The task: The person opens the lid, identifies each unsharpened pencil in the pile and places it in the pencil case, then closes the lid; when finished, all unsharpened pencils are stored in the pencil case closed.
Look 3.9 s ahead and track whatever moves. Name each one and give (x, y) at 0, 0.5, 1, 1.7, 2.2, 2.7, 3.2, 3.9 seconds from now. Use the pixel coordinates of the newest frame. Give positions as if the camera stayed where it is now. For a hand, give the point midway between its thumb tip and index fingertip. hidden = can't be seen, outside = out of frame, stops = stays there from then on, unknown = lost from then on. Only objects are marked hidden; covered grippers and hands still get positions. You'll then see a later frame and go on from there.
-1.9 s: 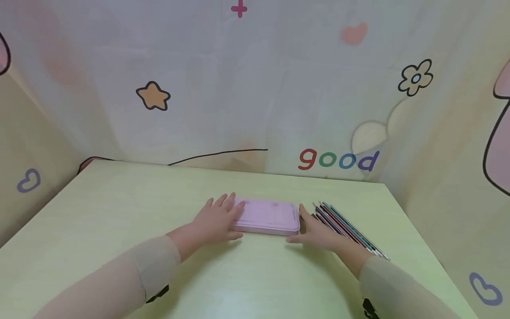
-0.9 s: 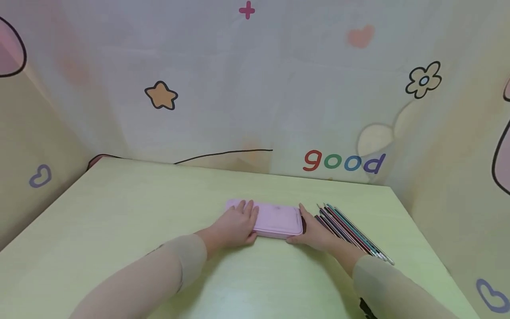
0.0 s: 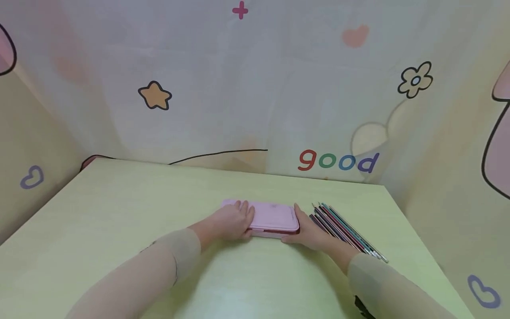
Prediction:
pink pencil case: (261, 219) (259, 220) (258, 220) (257, 212) stops
left hand: (256, 215) (232, 213) (229, 206) (225, 185) (223, 180) (233, 189) (238, 213) (234, 215)

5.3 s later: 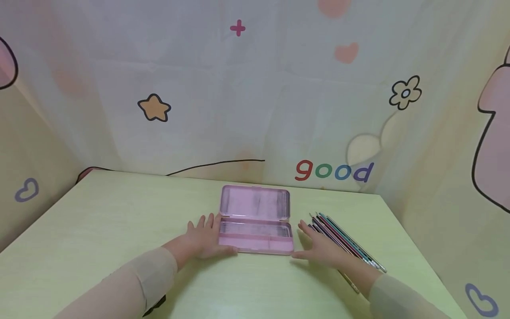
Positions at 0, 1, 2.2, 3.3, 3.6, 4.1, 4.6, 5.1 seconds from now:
yellow unsharpened pencil: hidden hidden (353, 240) (354, 240) (361, 239) (348, 222) (328, 215) (314, 213)
right hand: (295, 230) (330, 234) (376, 252) (380, 261) (385, 257) (375, 240) (355, 229) (343, 224)

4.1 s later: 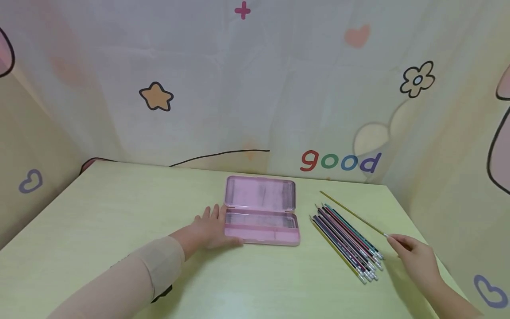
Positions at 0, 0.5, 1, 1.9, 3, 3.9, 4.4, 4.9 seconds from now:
yellow unsharpened pencil: (355, 214) (334, 207) (320, 205) (294, 206) (269, 212) (261, 215) (260, 223) hidden
right hand: (382, 233) (362, 221) (350, 216) (327, 212) (308, 213) (297, 213) (292, 219) (293, 216)

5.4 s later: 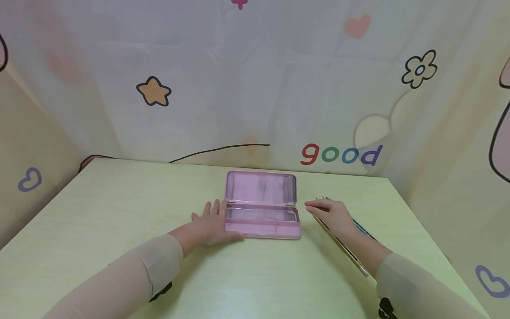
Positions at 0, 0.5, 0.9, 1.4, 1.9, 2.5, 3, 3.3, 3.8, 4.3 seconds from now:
teal unsharpened pencil: (354, 223) (354, 223) (354, 223) (354, 223) (354, 223) (354, 223) (353, 223) (355, 222) (358, 212) (338, 207)
right hand: (305, 203) (335, 205) (356, 211) (373, 226) (375, 242) (376, 243) (375, 245) (376, 244) (384, 232) (368, 223)

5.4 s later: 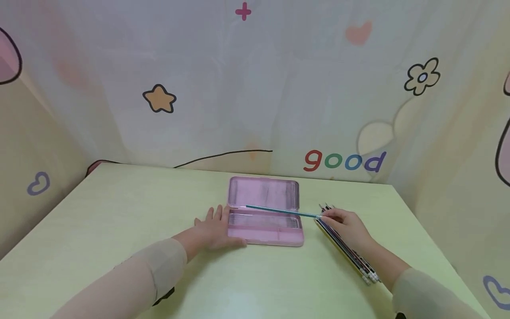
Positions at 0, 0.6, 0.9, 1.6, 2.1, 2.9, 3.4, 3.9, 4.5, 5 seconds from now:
teal unsharpened pencil: (284, 212) (271, 218) (264, 222) stops
right hand: (318, 213) (306, 215) (301, 217) (297, 218) (313, 207) (363, 228) (375, 250) (375, 252) stops

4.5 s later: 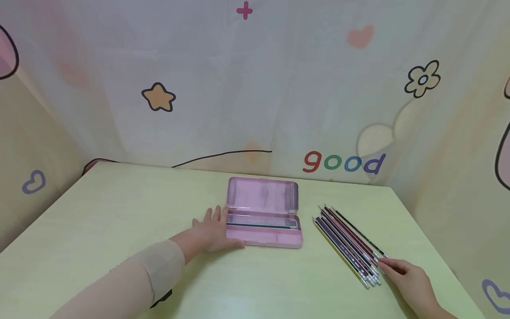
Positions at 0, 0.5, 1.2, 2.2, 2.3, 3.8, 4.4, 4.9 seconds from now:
dark unsharpened pencil: (351, 233) (352, 234) (355, 221) (300, 214) (294, 215) (261, 222) stops
right hand: (372, 254) (371, 256) (381, 239) (332, 219) (326, 219) (293, 215) (327, 210) (354, 224)

